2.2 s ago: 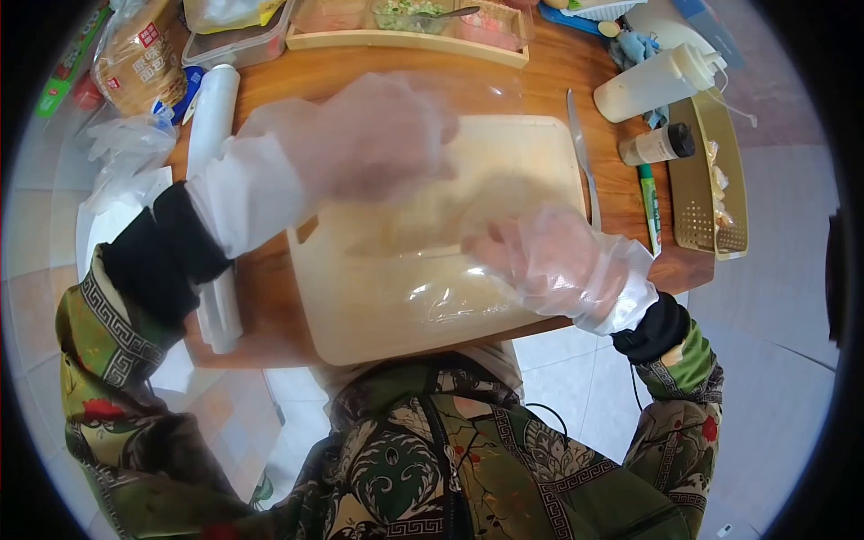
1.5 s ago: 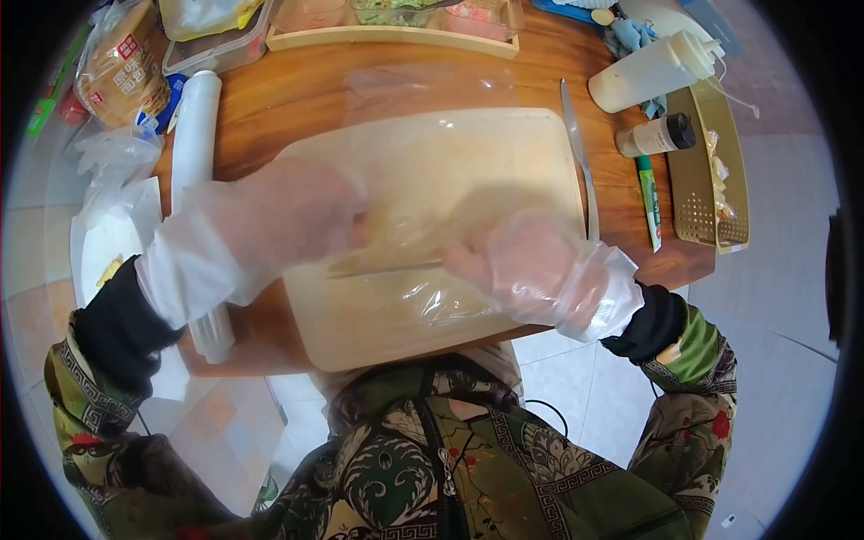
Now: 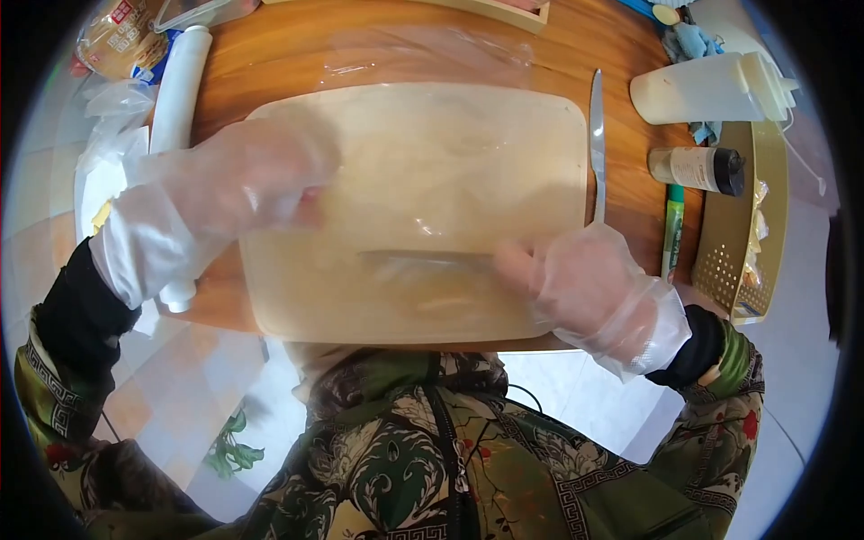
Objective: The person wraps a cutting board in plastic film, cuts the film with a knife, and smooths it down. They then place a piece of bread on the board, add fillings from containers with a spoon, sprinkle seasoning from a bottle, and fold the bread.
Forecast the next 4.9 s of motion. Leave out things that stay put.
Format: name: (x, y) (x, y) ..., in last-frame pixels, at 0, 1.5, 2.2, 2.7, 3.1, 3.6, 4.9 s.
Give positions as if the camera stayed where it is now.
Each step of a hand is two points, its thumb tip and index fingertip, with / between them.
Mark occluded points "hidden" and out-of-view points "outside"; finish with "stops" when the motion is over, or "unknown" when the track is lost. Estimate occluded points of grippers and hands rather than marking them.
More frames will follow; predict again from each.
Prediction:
knife with cream handle: (466, 256) (634, 209) stops
sheet of clear plastic film: (425, 169) (427, 161) (420, 161) (404, 158) (413, 152) (395, 140) (395, 140)
scrap of clear plastic film: (429, 290) (429, 290) (415, 305) (403, 347) (417, 409) (491, 446) (344, 125)
left hand: (312, 219)/(308, 188) (307, 215)/(303, 192) (308, 216)/(309, 187) (309, 217)/(307, 186) (311, 207)/(311, 180) (300, 220)/(301, 195) (212, 116)/(283, 108)
right hand: (546, 280)/(525, 263) (529, 323)/(533, 299) (468, 351)/(457, 330) (419, 379)/(424, 365) (429, 434)/(437, 431) (484, 449)/(481, 456) (343, 233)/(402, 118)

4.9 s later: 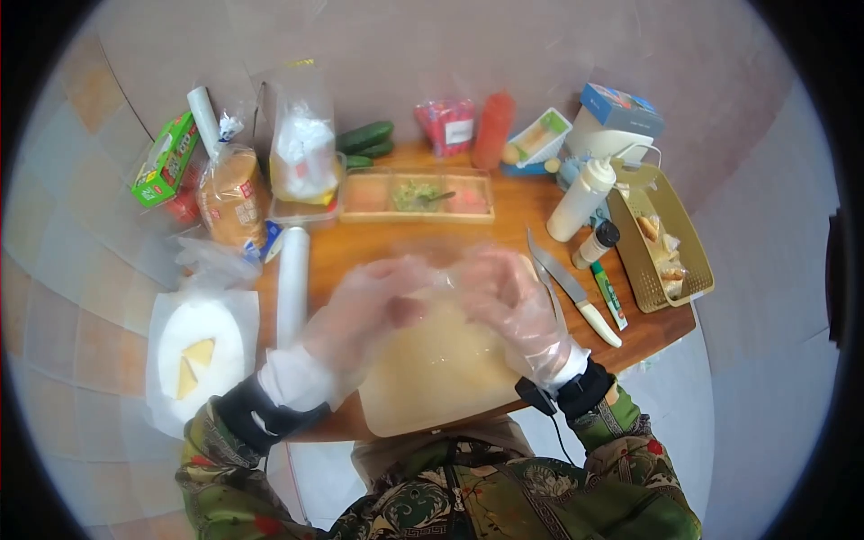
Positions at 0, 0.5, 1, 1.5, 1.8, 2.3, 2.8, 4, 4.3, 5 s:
scrap of clear plastic film: (443, 279) (369, 261) (313, 46) (325, 43) (306, 51) (303, 56) (318, 48) (299, 48) (308, 46) (325, 52)
left hand: (420, 270)/(429, 272) (366, 255)/(391, 253) (286, 229)/(293, 221) (315, 272)/(311, 260) (345, 288)/(341, 277) (333, 298)/(332, 289) (348, 300)/(343, 288) (326, 283)/(324, 270) (328, 279)/(325, 267) (305, 210)/(302, 196)
right hand: (461, 299)/(468, 269) (381, 263)/(358, 248) (302, 48)/(303, 43) (309, 49)/(314, 48) (293, 56)/(301, 50) (289, 71)/(302, 52) (315, 55)/(309, 47) (285, 54)/(288, 45) (303, 60)/(303, 40) (321, 55)/(315, 48)

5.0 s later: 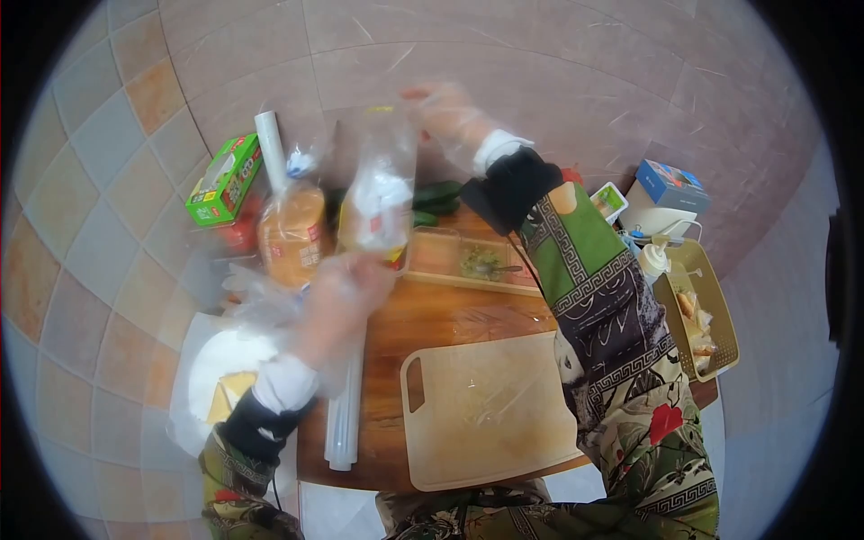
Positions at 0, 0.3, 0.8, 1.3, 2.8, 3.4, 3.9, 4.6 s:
sheet of clear plastic film: (483, 363) (483, 363) (483, 363) (500, 374) stops
scrap of clear plastic film: (409, 104) (389, 106) hidden hidden hidden hidden hidden hidden
left hand: (384, 271)/(379, 255) (373, 152)/(366, 117) (416, 362)/(427, 341) (432, 450)/(451, 432) (439, 448)/(451, 431) (452, 437)/(449, 431) (450, 442)/(449, 437) (452, 446)/(451, 442)
right hand: (409, 109)/(400, 98) (393, 104)/(389, 97) (529, 305)/(524, 297) (561, 426)/(551, 413) (564, 419)/(552, 412) (560, 414)/(561, 412) (560, 422)/(562, 415) (562, 427)/(562, 418)

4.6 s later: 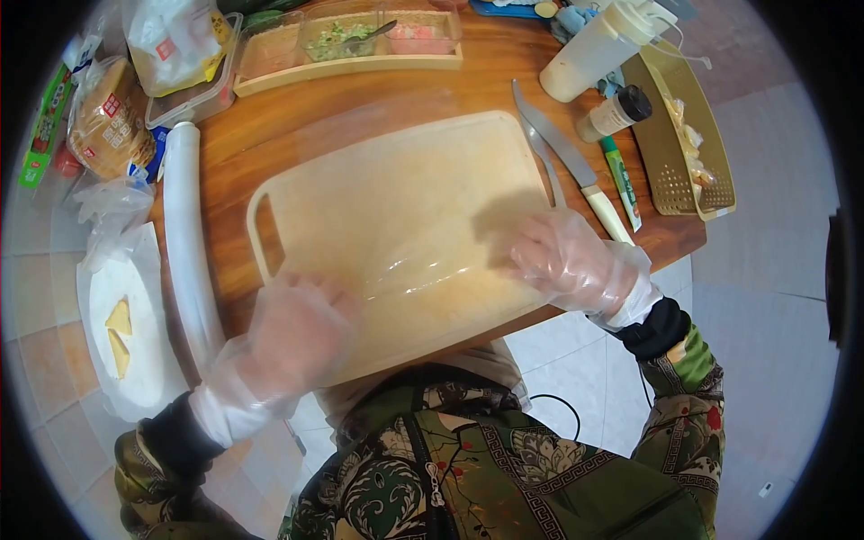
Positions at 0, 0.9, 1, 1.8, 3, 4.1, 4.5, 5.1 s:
sheet of clear plastic film: (398, 200) (403, 230) (403, 229) (399, 229) (407, 233) (412, 236) (412, 238) (413, 253)
left hand: (343, 317)/(339, 312) (334, 355)/(341, 340) (337, 354)/(344, 339) (342, 362)/(340, 345) (330, 328)/(347, 307) (329, 328)/(348, 303) (327, 329)/(347, 302) (322, 332)/(326, 303)
right hand: (506, 270)/(506, 255) (525, 294)/(516, 283) (528, 296)/(517, 286) (534, 297)/(512, 286) (522, 237)/(491, 218) (551, 229)/(522, 206) (539, 237)/(520, 222) (560, 184)/(552, 165)

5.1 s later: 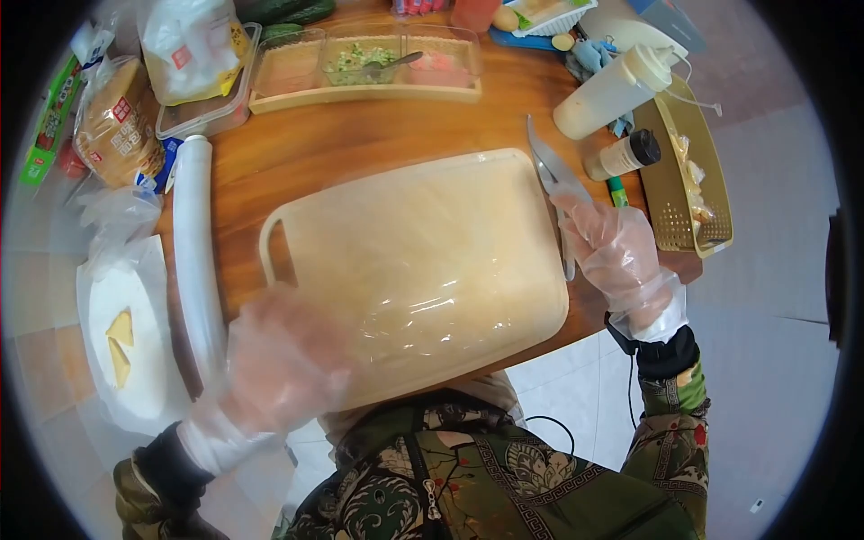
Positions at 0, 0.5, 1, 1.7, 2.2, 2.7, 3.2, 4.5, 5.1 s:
triangular bread slice: (120, 328) (120, 328) (120, 328) (120, 328) (120, 328) (127, 332) (135, 320) (492, 211) (457, 236)
left hand: (336, 362)/(341, 335) (315, 238)/(323, 202) (305, 232)/(299, 187) (265, 219)/(255, 209) (120, 308)/(120, 293) (102, 353)/(100, 330) (119, 348)/(116, 321) (312, 335)/(317, 321) (324, 390)/(358, 361)
right hand: (570, 226)/(564, 209) (576, 229)/(563, 218) (572, 238)/(561, 221) (545, 203)/(544, 179) (251, 294)/(193, 294) (128, 346)/(121, 346) (144, 331)/(143, 329) (510, 198)/(502, 181) (471, 226)/(463, 212)

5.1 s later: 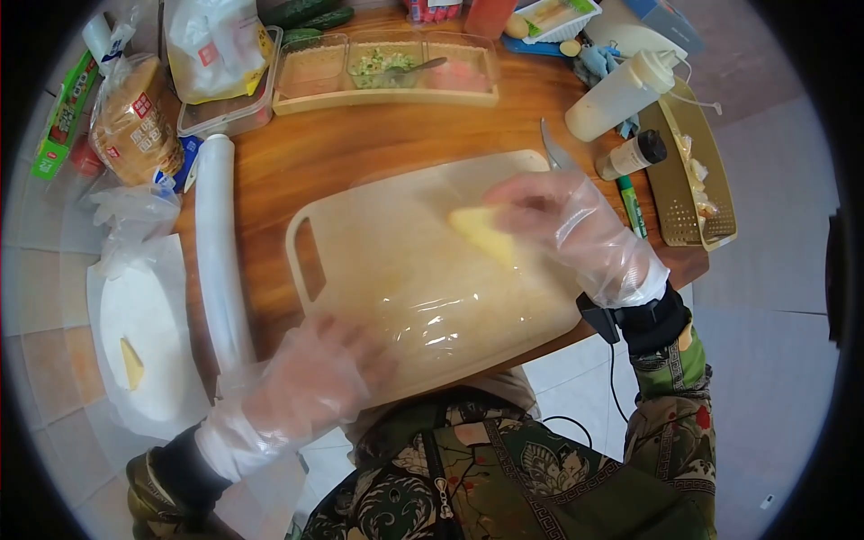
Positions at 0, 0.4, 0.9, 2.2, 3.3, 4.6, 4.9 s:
triangular bread slice: (483, 232) (456, 266) (447, 265) (443, 251) stops
left hand: (352, 388)/(386, 358) (353, 390)/(388, 363) (354, 391)/(384, 366) (354, 389)/(384, 368) (358, 259)/(363, 231) (360, 281)/(350, 270) (350, 281)/(335, 274)
right hand: (499, 221)/(490, 208) (472, 253)/(463, 242) (467, 233)/(455, 229) (525, 196)/(511, 180) (551, 222)/(539, 207) (453, 264)/(462, 224) (453, 264)/(463, 226)

